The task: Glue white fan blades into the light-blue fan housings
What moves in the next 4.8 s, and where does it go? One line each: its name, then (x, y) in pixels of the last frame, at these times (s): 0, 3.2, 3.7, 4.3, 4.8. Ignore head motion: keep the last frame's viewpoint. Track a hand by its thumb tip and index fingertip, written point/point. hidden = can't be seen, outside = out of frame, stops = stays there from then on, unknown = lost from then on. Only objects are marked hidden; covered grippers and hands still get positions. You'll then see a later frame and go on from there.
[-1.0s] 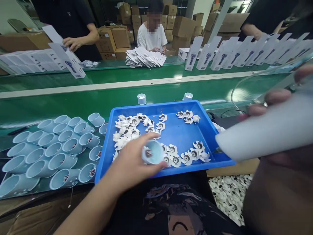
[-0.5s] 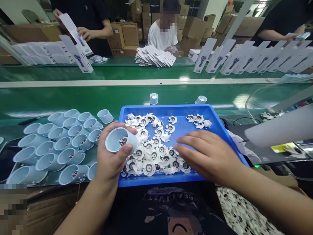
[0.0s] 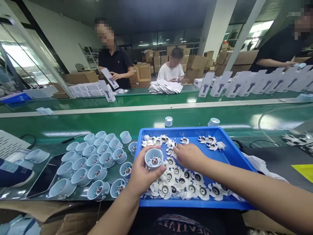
white tapered glue dispenser: hidden (312, 141) (304, 147) (295, 154) (295, 154)
light-blue fan housing: (154, 159) (155, 124) stops
light-blue fan housing: (126, 137) (232, 205) (202, 186) (139, 157) (136, 156)
left hand: (165, 167)/(156, 150) (252, 216)/(237, 197) (209, 200)/(203, 163) (148, 155)/(139, 145) (150, 159)/(136, 144)
right hand: (177, 159)/(177, 157) (304, 147)/(250, 127) unknown

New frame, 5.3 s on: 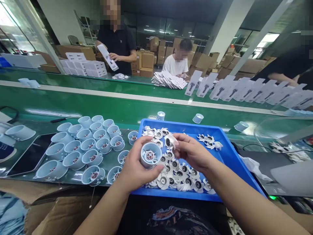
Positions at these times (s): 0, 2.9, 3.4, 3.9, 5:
white tapered glue dispenser: (296, 178) outside outside (294, 154) (294, 154)
light-blue fan housing: (151, 155) (163, 117) stops
light-blue fan housing: hidden (230, 208) (195, 182) (151, 153) (151, 156)
left hand: (162, 163)/(153, 139) (246, 220)/(236, 201) (202, 199)/(203, 171) (162, 158)/(153, 144) (161, 161)/(152, 144)
right hand: (168, 143)/(164, 143) outside/(265, 117) outside (199, 165)/(193, 156) (196, 164)/(193, 163)

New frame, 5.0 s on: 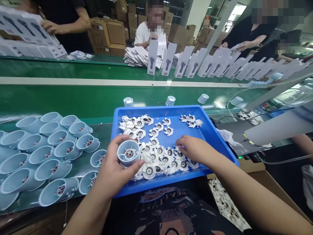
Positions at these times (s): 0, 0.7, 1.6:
light-blue fan housing: (129, 153) (152, 167) (162, 181)
white fan blade: (180, 148) (155, 166) (164, 181)
left hand: (141, 156)/(129, 138) (159, 168)/(158, 153) (167, 179)/(167, 170)
right hand: (180, 147)/(177, 146) (160, 169)/(154, 163) (165, 181)/(167, 181)

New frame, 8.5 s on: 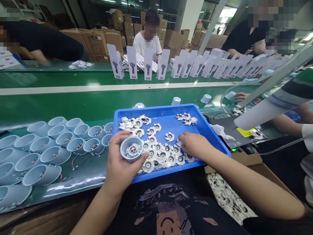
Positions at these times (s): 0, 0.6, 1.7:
light-blue fan housing: (132, 149) (156, 163) (167, 152)
white fan blade: (180, 143) (160, 162) (162, 156)
left hand: (144, 152)/(130, 137) (162, 164)/(159, 150) (163, 156)/(162, 143)
right hand: (178, 145)/(180, 143) (166, 162)/(158, 157) (165, 155)/(160, 151)

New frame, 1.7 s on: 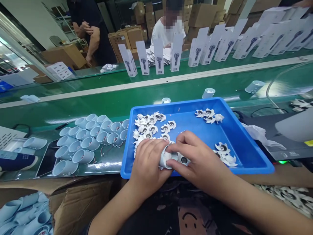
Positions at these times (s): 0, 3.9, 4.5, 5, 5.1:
light-blue fan housing: (165, 158) (146, 102) stops
left hand: (170, 158)/(169, 144) (156, 147)/(148, 137) (154, 147)/(145, 135) (152, 151)/(150, 135) (152, 152)/(150, 134)

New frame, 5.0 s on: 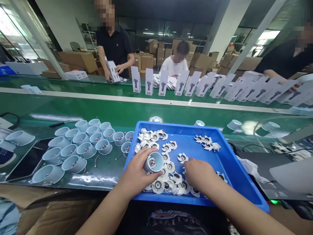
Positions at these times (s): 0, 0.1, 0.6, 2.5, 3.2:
light-blue fan housing: (154, 163) (154, 162) (172, 180) (144, 121) (144, 121)
light-blue fan housing: (119, 138) (119, 138) (119, 138) (124, 122) (220, 203)
left hand: (157, 169)/(157, 151) (157, 170)/(158, 151) (177, 185)/(175, 167) (133, 129)/(126, 117) outside/(231, 190)
right hand: (186, 173)/(187, 170) (184, 173)/(186, 169) (188, 177)/(177, 169) unknown

